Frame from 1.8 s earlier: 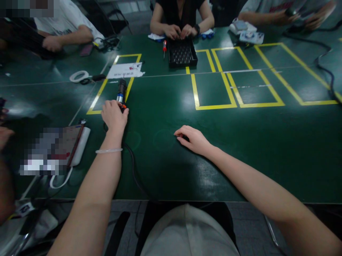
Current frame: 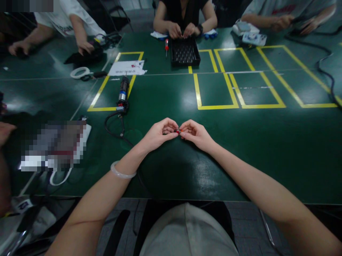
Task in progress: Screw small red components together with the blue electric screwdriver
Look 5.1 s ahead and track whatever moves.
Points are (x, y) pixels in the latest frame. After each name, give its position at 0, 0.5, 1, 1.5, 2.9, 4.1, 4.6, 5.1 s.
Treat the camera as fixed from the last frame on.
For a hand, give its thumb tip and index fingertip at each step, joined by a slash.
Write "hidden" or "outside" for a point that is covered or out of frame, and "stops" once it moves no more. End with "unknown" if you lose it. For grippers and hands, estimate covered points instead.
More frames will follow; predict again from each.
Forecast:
black and blue electric screwdriver: (123, 95) (123, 95) (122, 94) (125, 97) (182, 119) (136, 95) (132, 94) (132, 95)
small red switch component: (178, 132) (179, 132) (177, 134) (177, 136) (178, 135) (136, 106) (152, 117) (174, 133)
left hand: (180, 135)/(177, 129) (165, 120)/(164, 116) (128, 109)/(116, 109) (130, 113)/(123, 111) (172, 141)/(169, 134) (139, 108)/(128, 107) (131, 102)/(130, 102) (178, 128)/(174, 129)
right hand: (179, 135)/(180, 131) (180, 136)/(180, 132) (179, 139)/(178, 134) (178, 140)/(179, 136) (179, 138)/(179, 137) (182, 136)/(178, 137) (182, 137)/(178, 138) (179, 137)/(176, 129)

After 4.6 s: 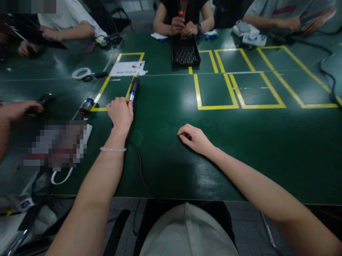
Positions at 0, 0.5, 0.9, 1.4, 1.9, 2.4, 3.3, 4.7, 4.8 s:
black and blue electric screwdriver: (133, 95) (132, 95) (132, 95) (132, 95) (132, 95) (132, 95) (163, 105) (194, 117) (193, 118)
small red switch component: (152, 117) (174, 132) (178, 132) (179, 130) (180, 130) (181, 129) (181, 128) (182, 131) (182, 132)
left hand: (132, 102)/(130, 102) (178, 128)/(174, 129) (180, 128)/(177, 131) (181, 134)/(179, 128) (180, 134)/(178, 128) (134, 111)/(122, 105) (160, 124)/(154, 115) (181, 138)/(177, 129) (183, 137)/(176, 129)
right hand: (182, 137)/(178, 138) (179, 137)/(176, 129) (178, 136)/(181, 131) (180, 132)/(182, 129) (180, 134)/(182, 129) (182, 132)/(183, 128) (181, 133)/(183, 129) (184, 135)/(186, 135) (185, 135)/(186, 135)

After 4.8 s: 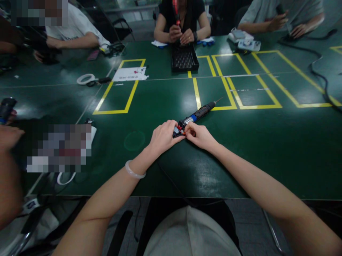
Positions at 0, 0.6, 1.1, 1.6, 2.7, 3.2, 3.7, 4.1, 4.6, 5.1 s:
black and blue electric screwdriver: (193, 117) (166, 107) (129, 98) (123, 98) (122, 96) (125, 95) stops
small red switch component: (183, 132) (160, 119) (130, 109) (123, 109) (120, 107) (167, 118) (177, 132) stops
left hand: (184, 137)/(177, 129) (161, 122)/(153, 117) (134, 110)/(123, 108) (127, 109)/(116, 106) (124, 108)/(122, 107) (167, 117)/(169, 110) (178, 126)/(181, 123) (181, 133)/(181, 130) (181, 134)/(183, 132) (181, 136)/(183, 132)
right hand: (186, 135)/(187, 134) (187, 132)/(185, 132) (186, 133)/(184, 134) (185, 134)/(184, 134) (185, 134)/(183, 135) (184, 132)/(183, 132) (179, 135)/(179, 131) (179, 135)/(180, 130) (180, 137)/(178, 133) (180, 135)/(178, 134)

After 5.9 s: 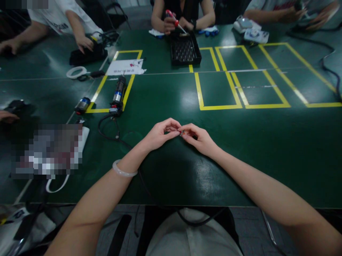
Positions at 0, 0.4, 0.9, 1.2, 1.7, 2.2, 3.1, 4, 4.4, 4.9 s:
black and blue electric screwdriver: (119, 94) (119, 94) (119, 94) (119, 94) (119, 94) (119, 94) (119, 94) (131, 103) (163, 126) (173, 132)
small red switch component: (181, 132) (181, 132) (182, 131) (182, 131) (182, 132) (182, 133) (182, 134) (182, 134) (183, 134) (180, 145)
left hand: (182, 134)/(181, 129) (182, 134)/(180, 127) (183, 135)/(181, 128) (182, 134)/(181, 130) (181, 135)/(181, 126) (182, 133)/(182, 131) (128, 106)/(121, 96) (136, 122)/(128, 118) (163, 152)/(157, 145) (173, 159)/(166, 152)
right hand: (182, 137)/(180, 134) (182, 136)/(183, 131) (183, 135)/(185, 131) (182, 135)/(185, 130) (183, 136)/(184, 131) (182, 134)/(184, 131) (182, 137)/(184, 133) (183, 138)/(184, 133) (183, 138)/(186, 132) (182, 149)/(185, 144)

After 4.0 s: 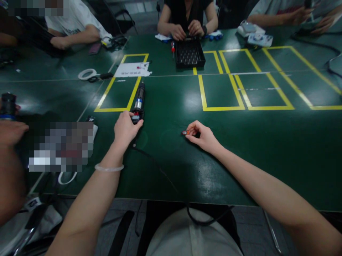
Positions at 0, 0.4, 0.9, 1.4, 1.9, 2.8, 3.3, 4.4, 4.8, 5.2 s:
black and blue electric screwdriver: (139, 102) (169, 124) (177, 129) (177, 129) (179, 125) (182, 120) (181, 118) (123, 93) (124, 92) (128, 93)
small red switch component: (185, 133) (186, 132) (184, 143) (181, 147) (182, 143) (184, 136) (179, 133) (120, 104) (119, 99) (182, 133)
left hand: (141, 121)/(134, 117) (166, 150)/(161, 143) (177, 156)/(170, 150) (177, 157)/(171, 149) (178, 154)/(171, 147) (181, 143)/(174, 137) (180, 135)/(170, 132) (125, 104)/(116, 102) (124, 100)/(119, 99) (183, 132)/(186, 117)
right hand: (186, 137)/(187, 132) (187, 136)/(189, 132) (185, 147)/(188, 143) (181, 152)/(185, 148) (182, 147)/(185, 143) (187, 137)/(188, 138) (188, 138)/(187, 139) (188, 136)/(187, 138) (188, 136)/(187, 138) (188, 135)/(185, 127)

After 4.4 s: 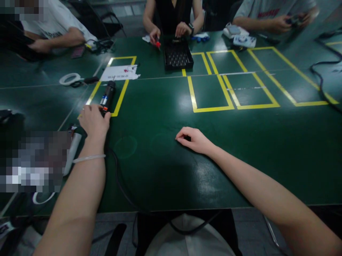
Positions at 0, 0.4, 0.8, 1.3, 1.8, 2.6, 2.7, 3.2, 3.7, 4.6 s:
black and blue electric screwdriver: (106, 98) (107, 98) (109, 99) (109, 99) (109, 99) (109, 99) (109, 99) (109, 99) (110, 100) (141, 112)
small red switch component: (105, 110) (104, 105) (171, 138) stops
left hand: (111, 110)/(101, 108) (109, 106)/(104, 105) (172, 136)/(175, 120) (174, 137)/(176, 129) (175, 140)/(174, 136) (170, 131)/(169, 132) (159, 123)/(160, 123) (116, 119)/(98, 114) (114, 121)/(103, 112) (146, 134)/(141, 126)
right hand: (179, 140)/(178, 142) (178, 140)/(177, 142) (177, 139)/(175, 131) (175, 142)/(177, 137) stops

